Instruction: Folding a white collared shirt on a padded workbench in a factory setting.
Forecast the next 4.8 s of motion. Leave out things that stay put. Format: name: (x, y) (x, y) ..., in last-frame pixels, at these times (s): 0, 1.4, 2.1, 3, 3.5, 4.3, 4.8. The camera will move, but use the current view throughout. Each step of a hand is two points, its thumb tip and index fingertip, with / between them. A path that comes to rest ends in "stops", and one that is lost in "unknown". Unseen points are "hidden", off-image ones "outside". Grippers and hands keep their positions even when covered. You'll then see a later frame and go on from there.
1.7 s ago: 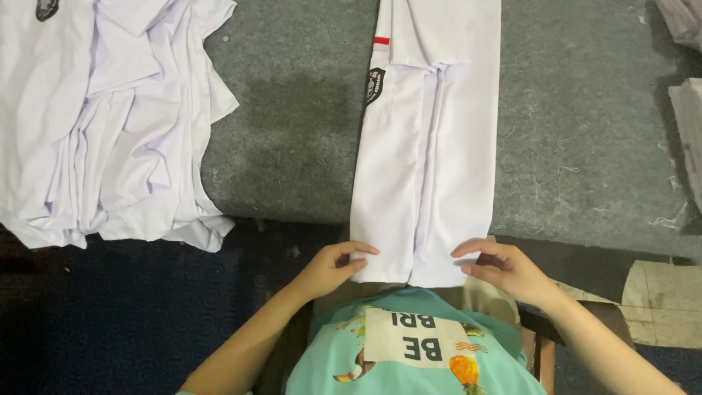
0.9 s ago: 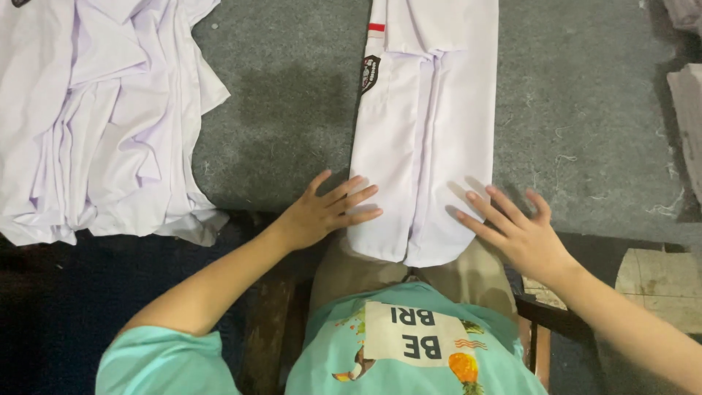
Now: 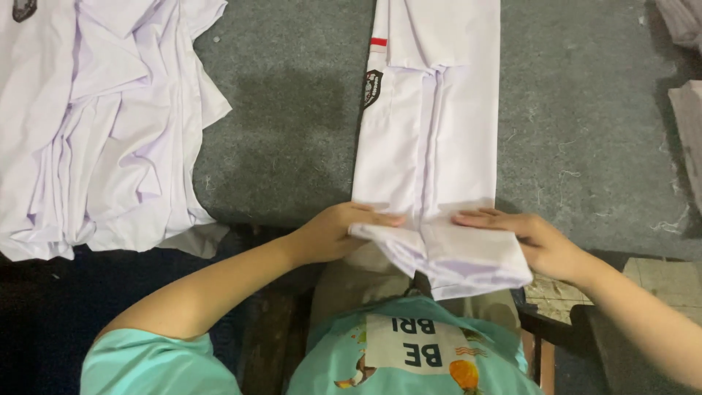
white collared shirt: (429, 129) (436, 87) (438, 94) stops
left hand: (377, 241)/(383, 231) (379, 156)/(364, 129) (366, 203)/(345, 149) (371, 204)/(352, 157) (417, 160)/(419, 132) (405, 153)/(411, 143) (421, 153)/(420, 138)
right hand: (491, 245)/(460, 224) (483, 169)/(477, 147) (507, 214)/(508, 184) (504, 214)/(506, 188) (451, 197)/(448, 187) (440, 190)/(437, 168) (448, 199)/(443, 180)

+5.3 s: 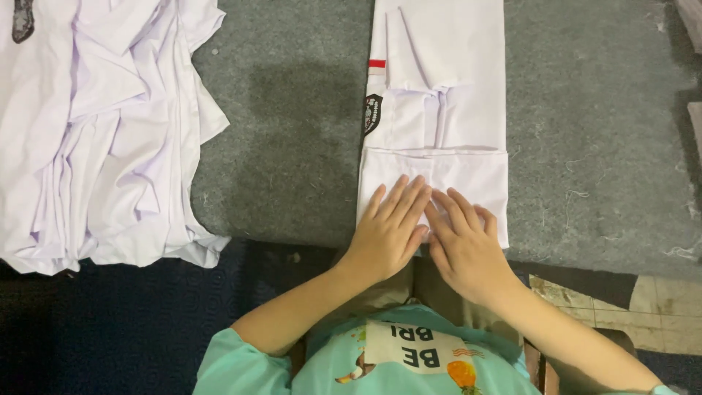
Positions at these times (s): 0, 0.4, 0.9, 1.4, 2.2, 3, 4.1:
left hand: (425, 227)/(430, 191) (433, 228)/(440, 191) (452, 231)/(452, 191) (464, 238)/(460, 185) (370, 160)/(364, 155) (373, 148)/(374, 141) (466, 237)/(459, 188)
right hand: (434, 241)/(425, 204) (434, 224)/(433, 185) (438, 184)/(445, 147) (453, 209)/(482, 167) (410, 211)/(415, 170) (406, 212)/(424, 171) (517, 241)/(541, 204)

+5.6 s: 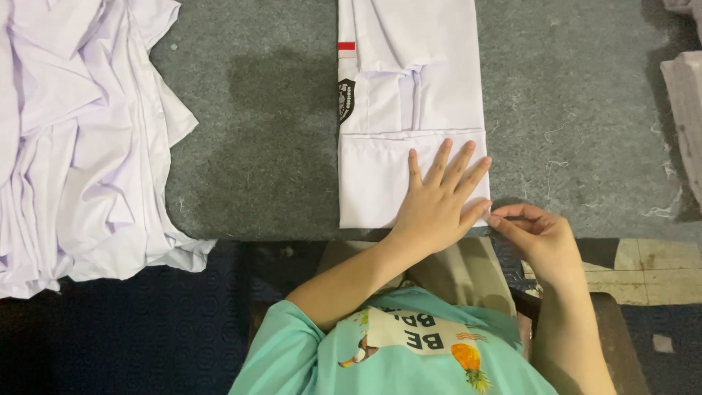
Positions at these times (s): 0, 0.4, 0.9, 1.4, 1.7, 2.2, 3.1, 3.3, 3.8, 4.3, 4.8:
left hand: (489, 204)/(490, 158) (488, 201)/(490, 158) (464, 194)/(482, 181) (340, 228)/(337, 219) (343, 230)/(341, 226) (338, 228)/(337, 223) (424, 218)/(410, 164) (382, 177)/(375, 143) (361, 146)/(359, 141) (357, 137)/(355, 134) (414, 177)/(409, 144)
right hand: (490, 220)/(493, 222) (487, 219)/(492, 233) (496, 227)/(508, 236) (417, 220)/(416, 208) (370, 219)/(366, 195) (371, 222)/(368, 196) (436, 177)/(444, 142) (471, 163)/(483, 126) (477, 143)/(486, 132) (475, 140)/(484, 131) (475, 141)/(484, 127)

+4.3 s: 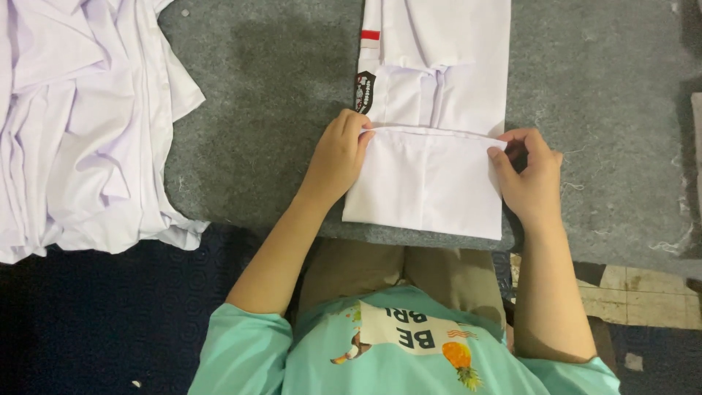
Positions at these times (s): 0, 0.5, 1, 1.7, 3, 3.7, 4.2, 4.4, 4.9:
white collared shirt: (432, 108) (432, 110) (433, 111) (433, 111) (427, 131) (426, 143) (427, 146) (424, 168) (436, 112)
left hand: (370, 134)/(369, 131) (426, 184)/(425, 149) (441, 200)/(436, 151) (433, 194)/(423, 148) (351, 250)/(353, 240) (358, 247)/(370, 204) (342, 211)/(369, 199) (339, 237)/(364, 232) (345, 138)/(350, 148)
right hand: (491, 152)/(502, 143) (490, 152)/(502, 139) (512, 164)/(512, 155) (454, 179)/(460, 145) (481, 265)/(478, 253) (481, 250)/(487, 209) (494, 239)/(478, 213) (494, 268)/(478, 239) (537, 151)/(526, 157)

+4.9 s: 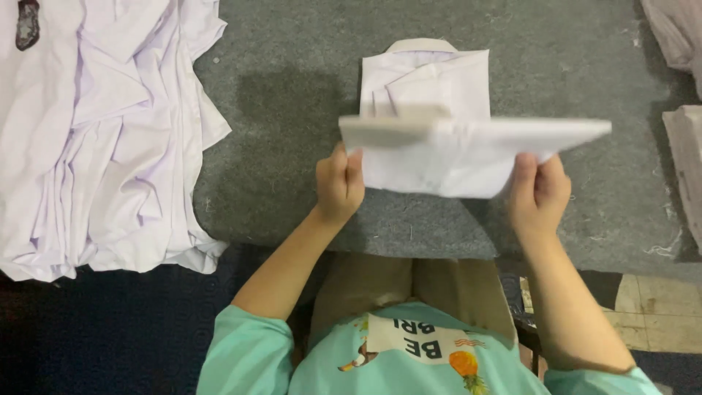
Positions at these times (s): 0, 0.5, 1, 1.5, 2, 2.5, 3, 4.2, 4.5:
white collared shirt: (437, 129) (427, 106) (427, 106) (427, 101) stops
left hand: (358, 153)/(362, 162) (374, 81)/(370, 99) (431, 45)/(428, 34) (432, 37)/(428, 36) (440, 40)/(429, 44) (436, 42)/(429, 42) (438, 40)/(431, 42) (411, 132)/(391, 94) (375, 121)/(359, 118)
right hand: (529, 159)/(520, 166) (481, 85)/(478, 97) (481, 79)/(474, 90) (477, 75)/(473, 85) (503, 81)/(502, 107) (492, 145)/(489, 164) (492, 144)/(493, 159) (454, 130)/(453, 113) (463, 122)/(465, 123)

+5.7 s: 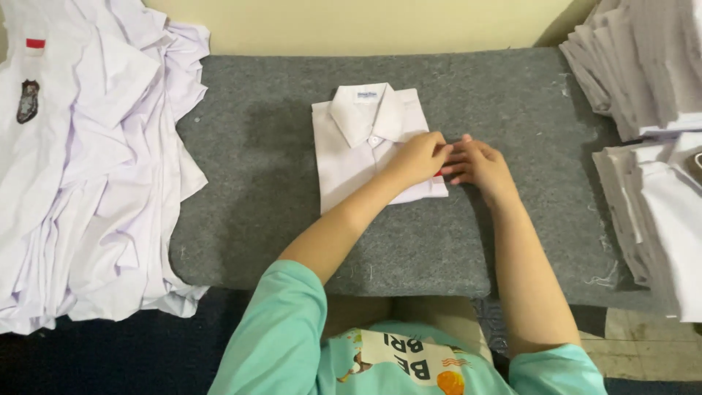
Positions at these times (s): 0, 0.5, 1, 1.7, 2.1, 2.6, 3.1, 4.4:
white collared shirt: (375, 148) (377, 151) (382, 172) (382, 171) stops
left hand: (444, 148)/(439, 148) (338, 193)/(324, 198) (334, 217)/(310, 199) (324, 173)/(317, 159) (338, 124)/(334, 122) (348, 162)/(345, 148) (254, 117)/(252, 103) (334, 124)/(338, 123)
right hand: (465, 136)/(452, 148) (433, 184)/(439, 177) (452, 230)/(466, 213) (501, 177)/(504, 164) (440, 125)/(443, 124) (435, 129)/(433, 125) (433, 126)/(432, 123) (427, 111)/(425, 118)

